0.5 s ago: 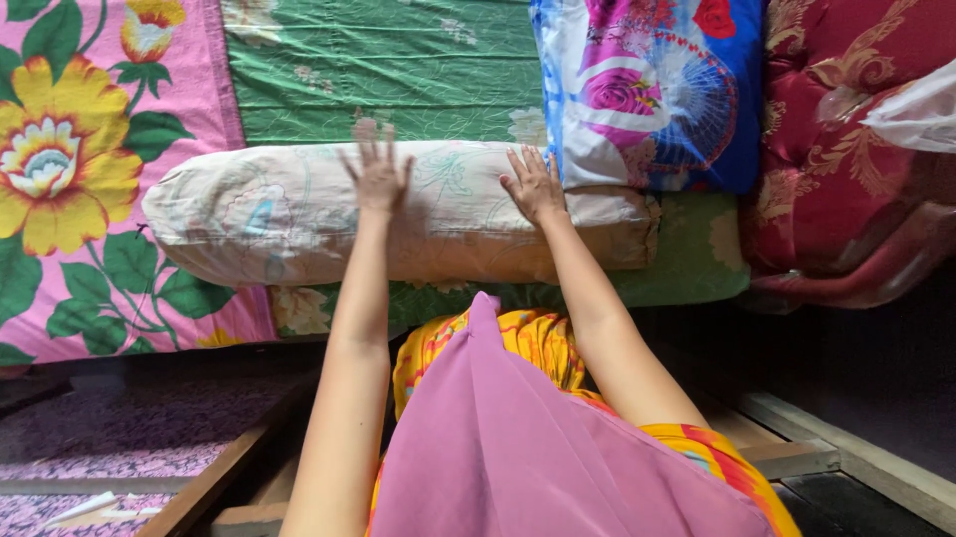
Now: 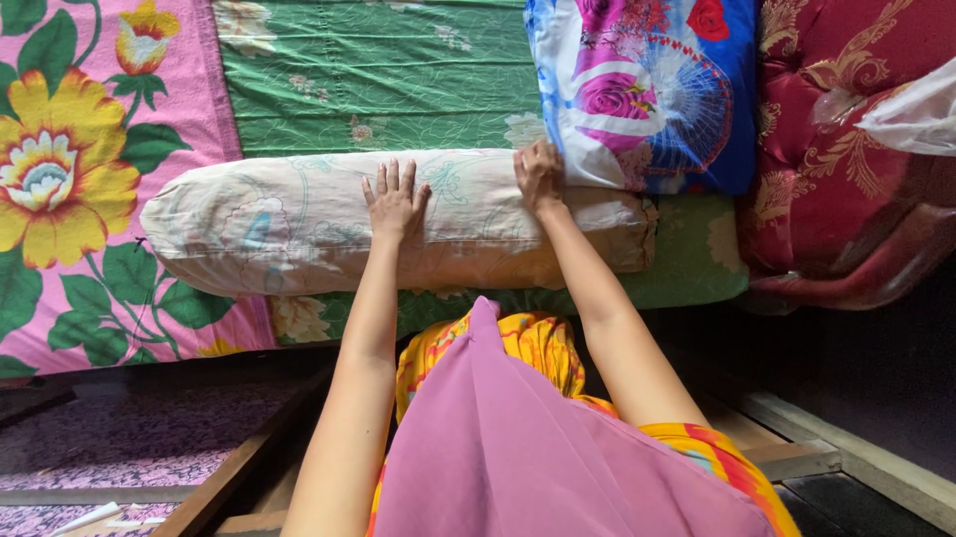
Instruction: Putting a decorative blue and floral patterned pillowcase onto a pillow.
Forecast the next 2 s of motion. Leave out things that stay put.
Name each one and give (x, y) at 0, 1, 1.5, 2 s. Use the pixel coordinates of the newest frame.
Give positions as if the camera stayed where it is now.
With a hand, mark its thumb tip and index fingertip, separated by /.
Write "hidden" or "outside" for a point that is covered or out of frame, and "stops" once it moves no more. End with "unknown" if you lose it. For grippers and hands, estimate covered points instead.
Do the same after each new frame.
pillow in blue floral pillowcase: (645, 90) (641, 86) (608, 87) (604, 105)
left hand: (427, 185)/(411, 158) (421, 168)/(408, 164) (501, 166)/(492, 136) (486, 199)/(490, 187)
right hand: (514, 155)/(523, 150) (527, 142)/(543, 109) (562, 141)/(580, 104) (573, 156)/(579, 154)

